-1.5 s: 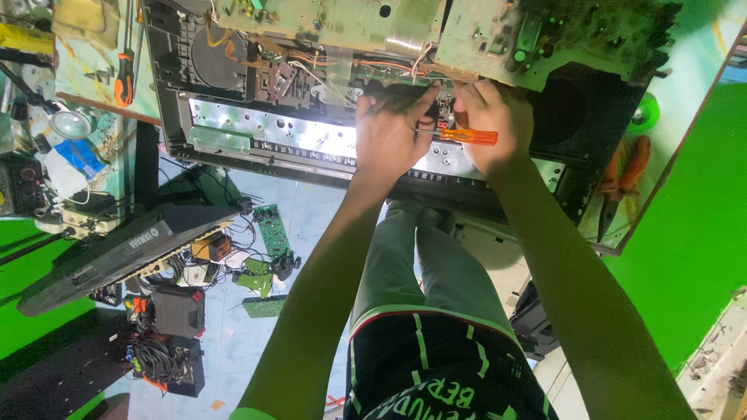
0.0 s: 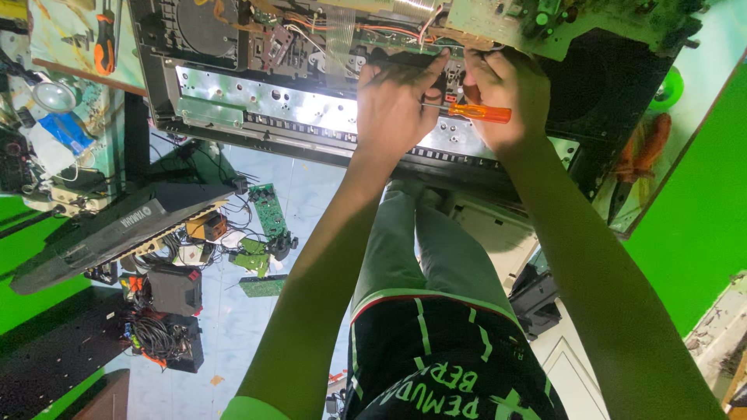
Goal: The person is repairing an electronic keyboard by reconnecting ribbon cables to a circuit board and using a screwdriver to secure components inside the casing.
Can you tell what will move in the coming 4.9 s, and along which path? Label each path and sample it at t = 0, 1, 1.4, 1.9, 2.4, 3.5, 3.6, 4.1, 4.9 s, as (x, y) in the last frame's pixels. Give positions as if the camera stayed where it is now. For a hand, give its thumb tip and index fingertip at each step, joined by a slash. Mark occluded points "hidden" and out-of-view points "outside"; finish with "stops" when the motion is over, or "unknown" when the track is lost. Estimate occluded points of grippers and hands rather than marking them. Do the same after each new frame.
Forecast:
long screwdriver with translucent orange handle: (458, 110) (461, 101) (460, 107) (459, 108) (462, 106) (464, 103) (463, 102) (465, 102) (488, 131)
left hand: (430, 91)/(446, 52) (432, 86)/(448, 42) (430, 89)/(446, 46) (430, 88)/(446, 47) (432, 87)/(451, 41) (434, 83)/(451, 40) (433, 82)/(452, 39) (435, 82)/(453, 38) (458, 127)/(453, 107)
right hand: (474, 87)/(466, 53) (472, 62)/(477, 55) (472, 65)/(478, 65) (472, 67)/(474, 58) (476, 68)/(473, 52) (479, 68)/(480, 66) (480, 69)/(476, 59) (482, 66)/(475, 44) (475, 100)/(476, 104)

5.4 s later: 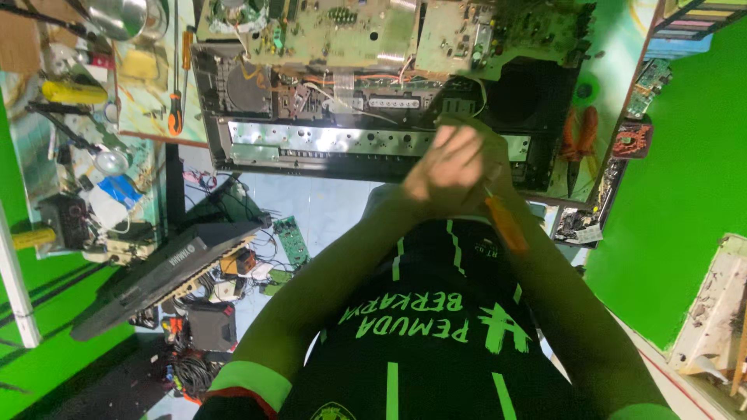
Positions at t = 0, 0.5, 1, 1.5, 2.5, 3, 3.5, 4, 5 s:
long screwdriver with translucent orange handle: (494, 205) (529, 145) (507, 133) (506, 129) (514, 127) (506, 121) (494, 113) (481, 80) (457, 66)
left hand: (505, 173)/(491, 157) (427, 118)/(407, 84) (429, 121)/(416, 82) (418, 114)/(413, 77) (410, 117)/(418, 77) (415, 109)/(418, 82) (473, 113)/(479, 99) (453, 93)/(464, 75) (408, 98)/(415, 78)
right hand: (485, 127)/(487, 127) (453, 99)/(450, 94) (442, 92)/(440, 84) (446, 86)/(445, 77) (445, 93)/(443, 88) (445, 93)/(445, 86) (496, 93)/(479, 86) (468, 92)/(472, 61) (445, 83)/(450, 70)

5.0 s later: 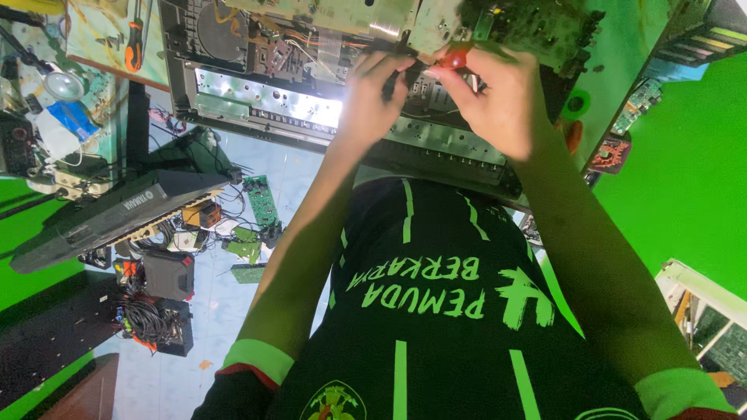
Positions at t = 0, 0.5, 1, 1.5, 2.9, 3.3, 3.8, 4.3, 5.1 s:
long screwdriver with translucent orange handle: (453, 60) (460, 57) (472, 67) (451, 74) (460, 65) (454, 62) (464, 57) (476, 47) (472, 60)
left hand: (399, 81)/(409, 61) (478, 66)/(489, 22) (476, 79)/(490, 58) (440, 83)/(451, 63) (430, 87)/(444, 65) (440, 83)/(448, 52) (447, 78)/(453, 47) (449, 83)/(455, 41) (438, 82)/(450, 58)
right hand: (438, 76)/(445, 63) (448, 68)/(451, 55) (486, 79)/(485, 57) (457, 89)/(460, 61) (437, 95)/(453, 61) (442, 81)/(451, 64) (450, 75)/(454, 63) (462, 69)/(460, 49) (463, 75)/(455, 55)

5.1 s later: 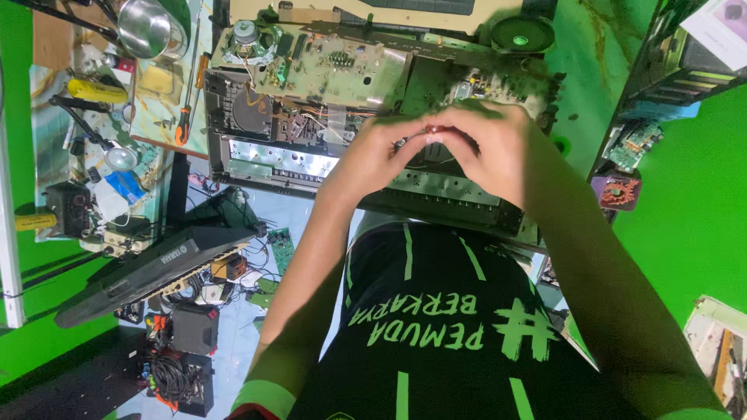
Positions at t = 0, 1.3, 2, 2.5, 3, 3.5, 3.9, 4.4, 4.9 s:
long screwdriver with translucent orange handle: (435, 129) (353, 123) (379, 154) (397, 176) stops
left hand: (424, 143)/(433, 124) (345, 118)/(350, 111) (430, 159)/(421, 131) (436, 177)/(427, 142) (453, 167)/(444, 166) (524, 98)/(530, 82) (558, 57)/(560, 42) (544, 73)/(550, 54) (550, 81)/(550, 63)
right hand: (438, 138)/(430, 124) (436, 171)/(433, 152) (440, 190)/(442, 176) (464, 181)/(474, 175) (479, 165)/(490, 159) (554, 122)/(568, 109) (574, 66)/(583, 61) (557, 57)/(563, 64) (560, 84)/(569, 72)

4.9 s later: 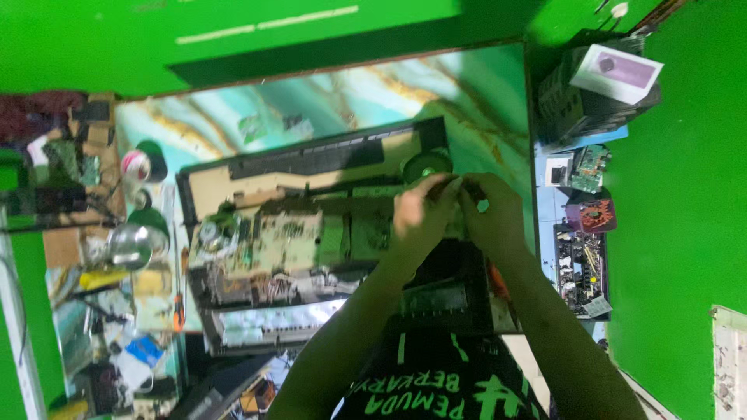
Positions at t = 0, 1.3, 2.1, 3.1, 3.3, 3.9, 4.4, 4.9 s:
stubby dark red screwdriver: hidden (394, 304) (377, 287) (377, 259) (377, 260) (377, 262) (379, 264) (367, 256)
left hand: (453, 191)/(448, 175) (363, 297)/(370, 293) (356, 272)/(342, 252) (360, 279)/(352, 245) (356, 270)/(351, 240) (358, 274)/(349, 244) stops
right hand: (460, 192)/(464, 181) (378, 306)/(378, 294) (368, 287)/(372, 283) (362, 258)/(364, 253) (361, 258)/(365, 254) (356, 261)/(361, 255) (359, 260)/(363, 256) (347, 249)/(349, 243)

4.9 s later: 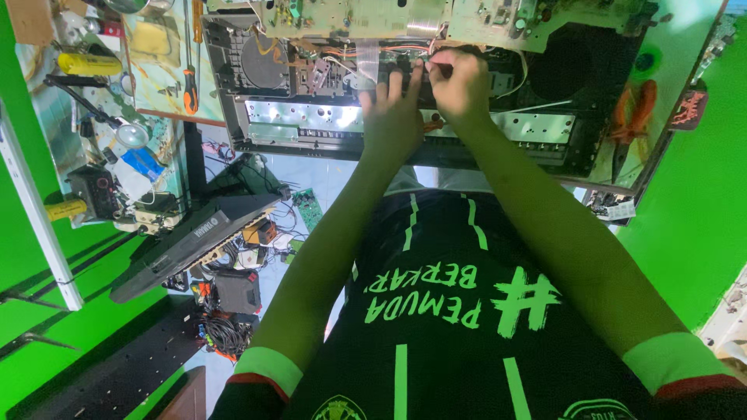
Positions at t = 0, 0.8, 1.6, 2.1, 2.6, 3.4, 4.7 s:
left hand: (414, 109)/(419, 58) (413, 109)/(420, 57) (425, 114)/(423, 56) (430, 111)/(427, 56) (428, 85)/(418, 46) (419, 109)/(419, 61) (420, 99)/(417, 69)
right hand: (420, 53)/(424, 46) (421, 55)/(426, 54) (426, 41)/(429, 43) (419, 43)/(423, 43) (416, 33)/(430, 35) (421, 34)/(428, 33) (433, 39)/(434, 42)

